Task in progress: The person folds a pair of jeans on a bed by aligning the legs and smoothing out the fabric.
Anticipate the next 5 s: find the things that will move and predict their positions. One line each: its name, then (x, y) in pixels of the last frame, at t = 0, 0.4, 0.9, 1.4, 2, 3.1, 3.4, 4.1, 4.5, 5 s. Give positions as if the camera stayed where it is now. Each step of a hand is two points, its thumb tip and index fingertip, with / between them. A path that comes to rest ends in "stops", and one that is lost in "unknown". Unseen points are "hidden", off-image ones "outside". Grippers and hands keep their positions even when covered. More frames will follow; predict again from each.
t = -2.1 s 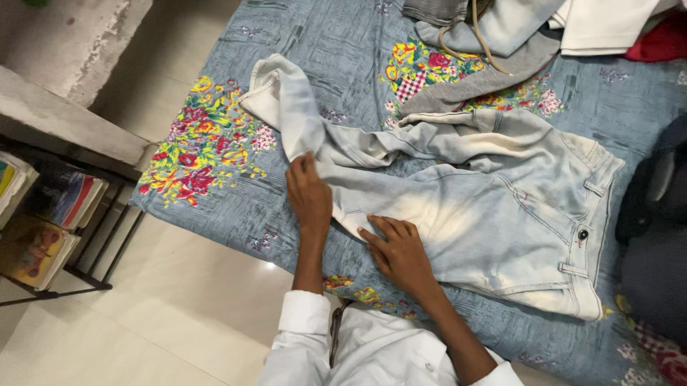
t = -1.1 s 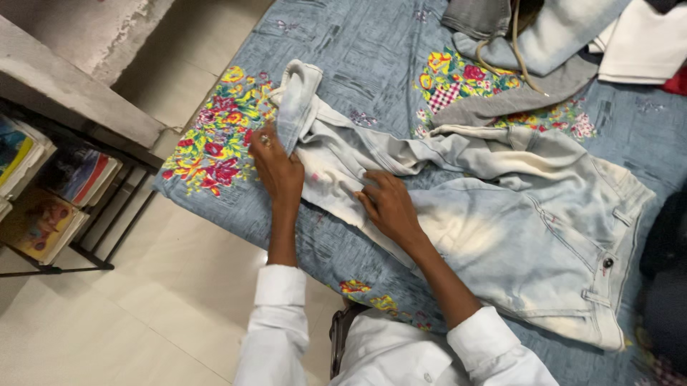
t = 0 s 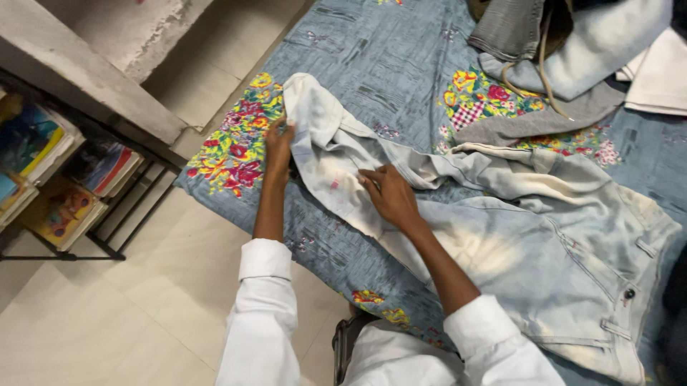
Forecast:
light blue bleached jeans: (470, 209) (468, 205) (465, 201) (461, 202) (465, 204) (463, 213) (462, 197) (441, 199) (447, 197) (458, 190)
left hand: (293, 129)/(285, 118) (281, 141)/(263, 115) (256, 122)/(223, 93) (244, 137)/(192, 105) (229, 116)/(187, 87) (379, 193)/(377, 166) (377, 193)/(376, 168) (380, 191)/(379, 168) (372, 196)/(380, 166) (382, 195)/(380, 168)
right hand: (364, 182)/(363, 172) (368, 157)/(361, 130) (362, 168)/(350, 132) (368, 168)/(353, 142) (372, 177)/(364, 150) (440, 166)/(443, 134) (430, 159)/(438, 140) (453, 191)/(444, 182) (469, 199)/(460, 193) (508, 195)/(509, 189)

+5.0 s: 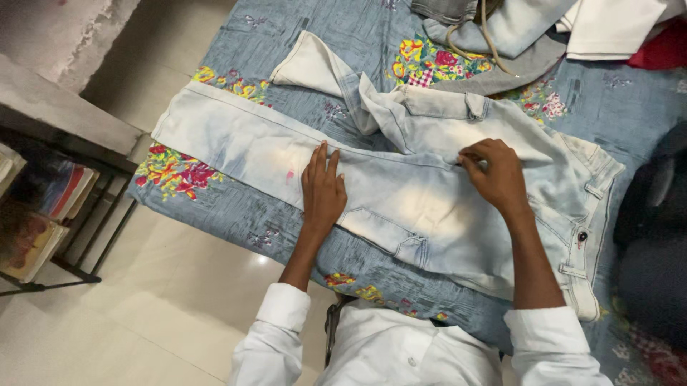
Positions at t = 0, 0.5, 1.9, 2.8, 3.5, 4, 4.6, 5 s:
light blue bleached jeans: (413, 163) (421, 165) (424, 165) (432, 171) (429, 168) (433, 170) (428, 166) (420, 165)
left hand: (342, 177)/(336, 150) (376, 175)/(355, 147) (539, 271)/(542, 227) (545, 276)/(548, 231) (549, 275)/(554, 229) (552, 279)/(558, 236) (480, 241)/(478, 199) (451, 227)/(450, 188)
right hand: (461, 161)/(461, 155) (481, 180)/(485, 169) (595, 249)/(599, 228) (592, 296)/(598, 283) (584, 260)/(598, 243) (592, 262)/(604, 245) stops

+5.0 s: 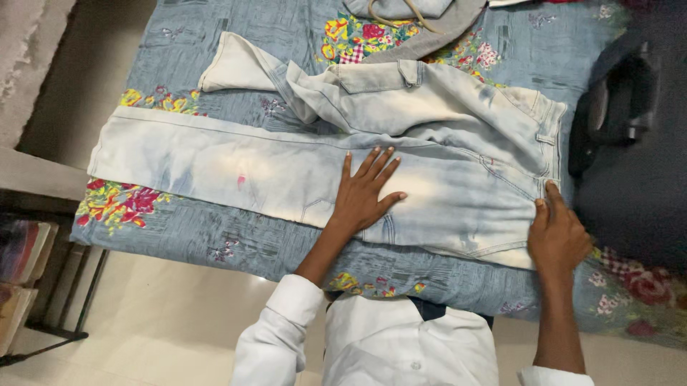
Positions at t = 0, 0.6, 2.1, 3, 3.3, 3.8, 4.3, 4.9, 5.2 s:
light blue bleached jeans: (365, 140) (361, 144) (333, 138) (339, 139) (346, 139) (342, 140) (346, 140) (353, 138) (354, 137)
left hand: (405, 196)/(397, 157) (351, 179)/(339, 143) (226, 146)/(206, 119) (156, 120)/(128, 109) (138, 118)/(108, 110) (253, 109)/(234, 88) (268, 120)/(252, 102) (312, 79)/(283, 65) (285, 110)/(260, 86)
right hand: (540, 202)/(550, 185) (533, 203)/(547, 188) (238, 181)/(230, 153) (236, 180)/(230, 153) (236, 178)/(230, 153) (245, 180)/(243, 156) (359, 178)/(352, 166) (400, 178)/(396, 168) (399, 177)/(396, 169)

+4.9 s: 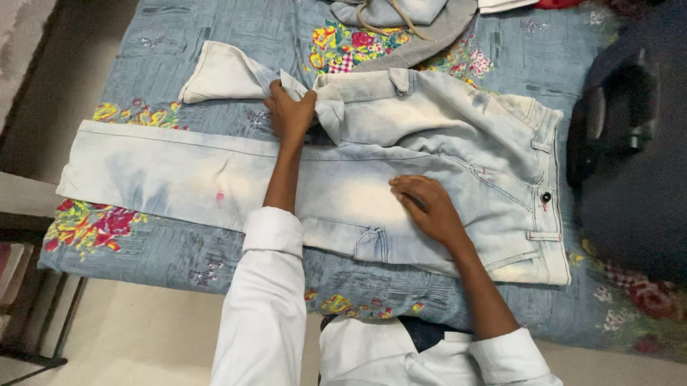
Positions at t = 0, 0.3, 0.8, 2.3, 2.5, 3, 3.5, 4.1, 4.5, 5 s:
left hand: (307, 94)/(276, 79) (278, 126)/(251, 101) (276, 119)/(270, 100) (267, 93)/(264, 78) (252, 92)/(270, 84) (264, 122)/(222, 118) (218, 127)/(214, 106) (241, 112)/(250, 107) (257, 92)/(243, 78) (153, 92)/(126, 91)
right hand: (400, 198)/(395, 188) (399, 197)/(395, 188) (368, 138)/(368, 110) (352, 145)/(353, 120) (353, 145)/(354, 120) (352, 144)/(353, 120) (352, 144)/(353, 119) (352, 145)/(353, 121) (353, 147)/(354, 123) (356, 148)/(356, 123)

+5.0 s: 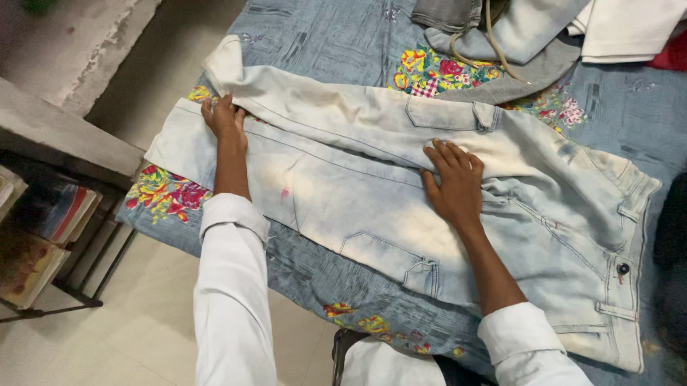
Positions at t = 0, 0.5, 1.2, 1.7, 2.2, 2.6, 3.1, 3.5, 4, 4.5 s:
light blue bleached jeans: (411, 172) (415, 175) (413, 172) (413, 173) (416, 171) (416, 170) (400, 168) (398, 168) (412, 167) (413, 172)
left hand: (234, 90)/(211, 85) (229, 68)/(218, 38) (200, 83)/(171, 72) (272, 109)/(268, 73) (224, 96)/(230, 80) (257, 122)/(257, 96) (457, 164)/(452, 142) (452, 162)/(448, 142) (507, 174)/(506, 154) (505, 179)/(501, 157)
right hand: (424, 174)/(428, 149) (424, 175)/(428, 149) (425, 175)/(427, 149) (426, 175)/(428, 149) (427, 173)/(431, 146) (425, 167)/(436, 147) (518, 138)/(519, 121) (538, 129)/(544, 117) (599, 149)/(601, 131) (621, 163)/(665, 147)

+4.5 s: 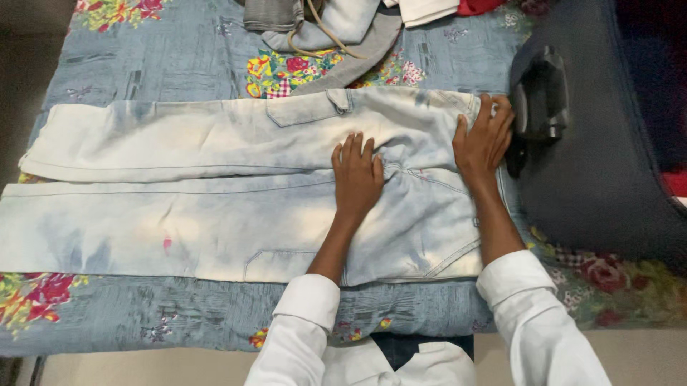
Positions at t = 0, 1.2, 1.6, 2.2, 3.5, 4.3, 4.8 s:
light blue bleached jeans: (301, 175) (305, 173) (305, 174) (305, 173) (307, 172) (315, 162) (320, 164)
left hand: (378, 158)/(369, 140) (382, 161)/(372, 137) (386, 166)/(379, 140) (459, 266)/(450, 238) (373, 162)/(381, 144) (332, 75)/(335, 69) (364, 85)/(367, 77)
right hand: (460, 119)/(483, 97) (472, 117)/(472, 113) (432, 154)/(442, 125) (461, 159)/(456, 135) (478, 163)/(478, 146) (468, 91)/(465, 87) (446, 77)/(450, 78)

